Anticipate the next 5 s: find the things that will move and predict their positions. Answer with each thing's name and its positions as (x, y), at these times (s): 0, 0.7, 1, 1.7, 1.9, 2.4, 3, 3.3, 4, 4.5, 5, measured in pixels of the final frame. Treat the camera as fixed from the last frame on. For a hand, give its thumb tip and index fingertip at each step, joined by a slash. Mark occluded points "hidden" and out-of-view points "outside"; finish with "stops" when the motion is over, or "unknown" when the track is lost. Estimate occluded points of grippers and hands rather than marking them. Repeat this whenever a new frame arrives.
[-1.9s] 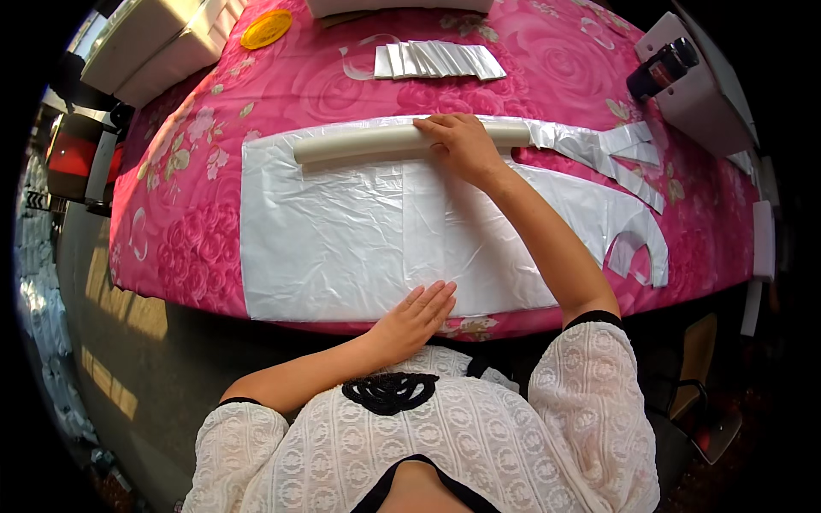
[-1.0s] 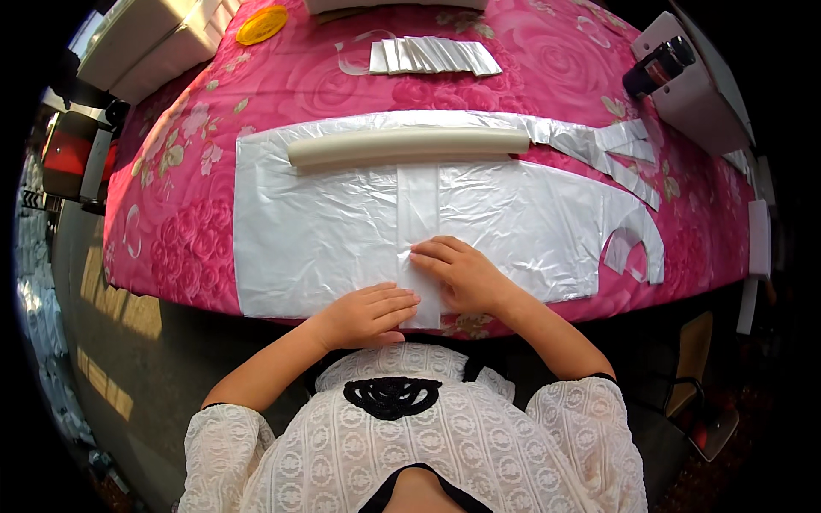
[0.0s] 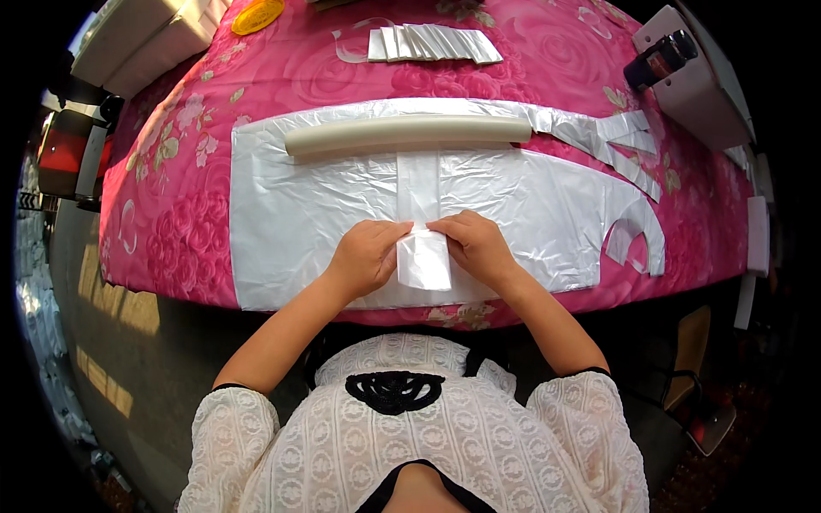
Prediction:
white plastic apron: (421, 228) (419, 188) (417, 183) (417, 234) (419, 258) (409, 219) (421, 221) (422, 221) (430, 142) (436, 85) (491, 39)
left hand: (401, 247)/(407, 224) (429, 253)/(412, 199) (421, 237)/(412, 191) (401, 272)/(418, 253) (396, 283)/(414, 262) (395, 236)/(369, 197) (436, 250)/(413, 188) unknown
right hand: (442, 238)/(432, 225) (435, 218)/(444, 208) (436, 221)/(423, 195) (440, 255)/(423, 247) (443, 267)/(425, 259) (426, 219)/(434, 224) (427, 213)/(439, 232) (432, 237)/(444, 230) (314, 330)/(307, 285) (458, 90)/(453, 89) (454, 124)/(450, 97)

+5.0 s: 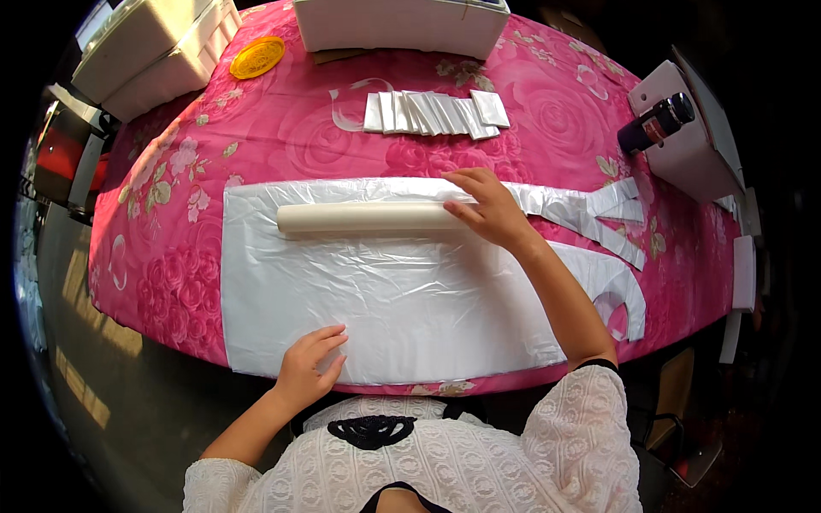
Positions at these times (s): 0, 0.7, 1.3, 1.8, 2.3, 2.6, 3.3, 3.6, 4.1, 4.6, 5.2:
white plastic tube: (387, 217) (436, 315) (471, 317) (480, 317) (480, 317) (480, 317) (480, 317) (486, 327) (483, 305) (489, 311) (491, 317)
white plastic apron: (398, 285) (398, 285) (398, 285) (398, 285) (484, 289) (484, 289) (483, 261) (429, 268) (407, 257) (419, 274) (402, 270)
left hand: (341, 361)/(345, 341) (444, 357)/(443, 295) (482, 364)/(493, 307) (521, 434)/(541, 402) unknown
right hand: (449, 205)/(448, 175) (485, 334)/(486, 297) (475, 329)/(481, 292) (624, 283)/(635, 272) (628, 285)/(635, 275) (627, 282)/(633, 275) (477, 343)/(483, 313) (457, 405)/(467, 381) (477, 393)/(483, 390) (479, 398)/(486, 395) (478, 347)/(498, 351)

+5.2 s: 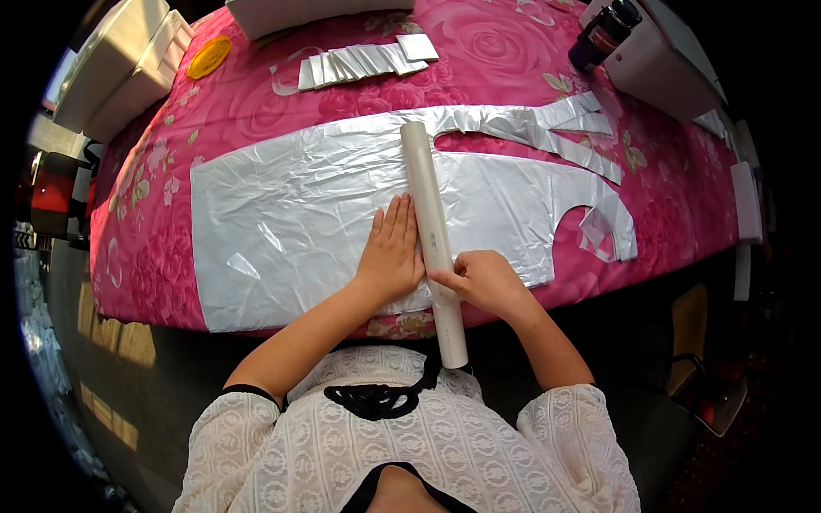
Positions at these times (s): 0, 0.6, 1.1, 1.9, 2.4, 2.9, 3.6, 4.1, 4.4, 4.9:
white plastic tube: (434, 236) (432, 233) (432, 233) (432, 233) (433, 235) (368, 256) (252, 277) (227, 264) (238, 173) (255, 164)
white plastic apron: (372, 224) (372, 215) (362, 214) (346, 219) (361, 233) (370, 210) (266, 217) (250, 198) (287, 101) (286, 99)
left hand: (418, 252)/(409, 204) (423, 262)/(409, 210) (419, 283)/(408, 208) (295, 333)/(284, 300) (362, 126)/(383, 135) (288, 168)/(311, 173) (263, 353)/(264, 340) (275, 363)/(280, 340) (287, 309)/(277, 279) (299, 316)/(283, 283)
right hand: (431, 274)/(462, 282) (536, 100)/(534, 94) (622, 53)/(609, 39) (168, 323)/(162, 270) (452, 252)/(442, 224) (335, 308)/(320, 282) (236, 294)/(224, 272) (200, 249)/(217, 221) (190, 176)/(220, 147) (278, 210)/(266, 185)

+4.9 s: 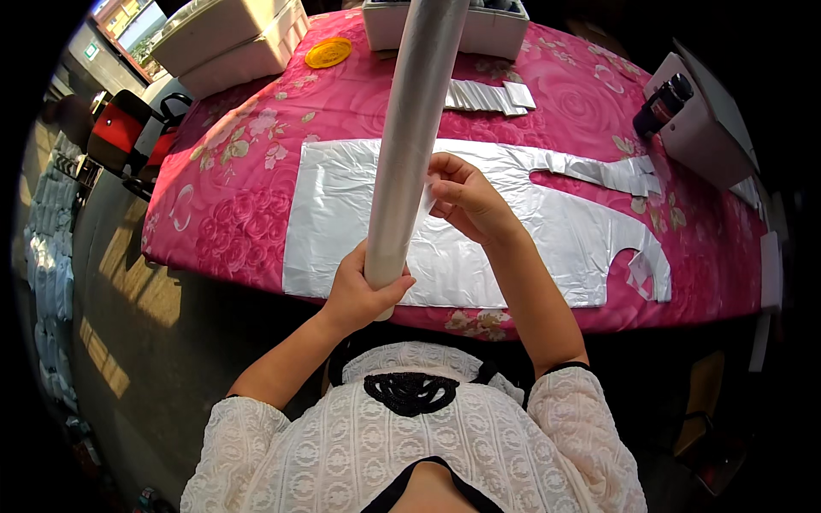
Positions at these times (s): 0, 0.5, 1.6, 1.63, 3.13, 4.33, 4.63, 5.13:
white plastic tube: (408, 147) (389, 141) (408, 166) (409, 165) (390, 283) (365, 332) (424, 277) (444, 217)
white plastic apron: (414, 109) (406, 110) (424, 136) (424, 135) (409, 256) (529, 202) (465, 219) (449, 202)
left hand: (410, 283)/(401, 253) (402, 274)/(392, 252) (398, 287)/(429, 261) (395, 284)/(427, 257) (377, 329)/(371, 324) (321, 372)/(335, 361) (358, 295)/(367, 271) (424, 314)/(445, 264)
right hand: (435, 184)/(418, 165) (437, 202)/(415, 183) (422, 246)/(406, 232) (423, 246)/(408, 232) (422, 232)/(425, 206) (581, 162)/(580, 168) (517, 155)/(518, 161) (480, 149)/(481, 149)

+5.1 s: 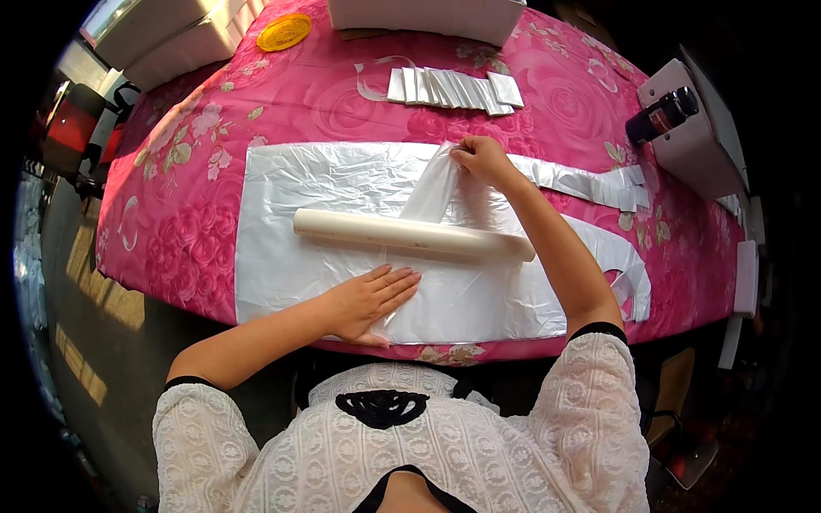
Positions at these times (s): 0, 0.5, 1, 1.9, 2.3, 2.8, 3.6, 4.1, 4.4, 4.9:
white plastic tube: (413, 235) (436, 243) (445, 288) (439, 287) (417, 199) (418, 188) stops
white plastic apron: (419, 215) (425, 213) (412, 240) (415, 244) (416, 253) (414, 269) (412, 276) (415, 281) (409, 240) (411, 231)
left hand: (392, 344)/(414, 289) (418, 367)/(431, 312) (401, 348)/(437, 325) (412, 351)/(445, 341) (415, 353)/(444, 339) (399, 360)/(416, 349) (391, 329)/(408, 299) (392, 297)/(409, 275) (396, 278)/(381, 233) (421, 311)/(408, 255)
right hand: (457, 151)/(458, 150) (462, 267)/(452, 233) (478, 299)/(456, 275) (471, 292)/(449, 269) (452, 212)/(426, 188) (436, 320)/(408, 297) (435, 306)/(416, 291) (435, 292)/(423, 280) (426, 250)/(426, 262) (423, 261)/(430, 254)

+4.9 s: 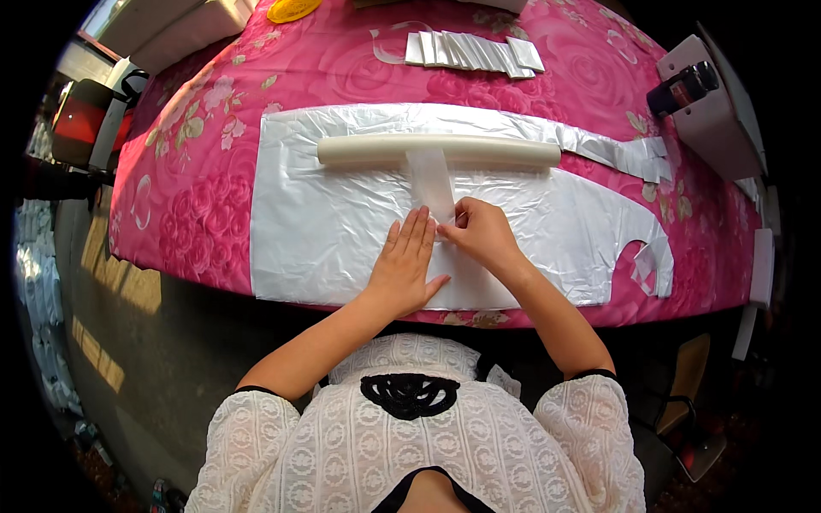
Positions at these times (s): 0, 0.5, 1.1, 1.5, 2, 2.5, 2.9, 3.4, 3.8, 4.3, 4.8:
white plastic tube: (439, 149) (439, 149) (439, 149) (439, 149) (439, 149) (439, 149) (439, 149) (439, 149) (439, 149) (439, 149) (492, 225)
white plastic apron: (434, 195) (433, 194) (430, 255) (427, 238) (424, 228) (434, 227) (423, 230) (473, 125) (504, 60) (527, 56) (527, 56)
left hand: (443, 278)/(430, 219) (423, 249)/(429, 219) (418, 302)/(427, 278) (415, 268)/(413, 239) (414, 242)/(390, 193) (452, 269)/(422, 199) (430, 276)/(402, 210) (343, 324)/(346, 318) (375, 258)/(375, 224) (398, 267)/(406, 232) (489, 284)/(507, 223)
right hand: (446, 226)/(453, 219) (457, 225)/(444, 199) (459, 271)/(439, 263) (447, 244)/(448, 247) (440, 225)/(450, 243) (440, 235)/(451, 241) (434, 236)/(440, 207) (335, 329)/(328, 299) (512, 74)/(510, 73) (496, 136)/(498, 107) (531, 262)/(535, 229)

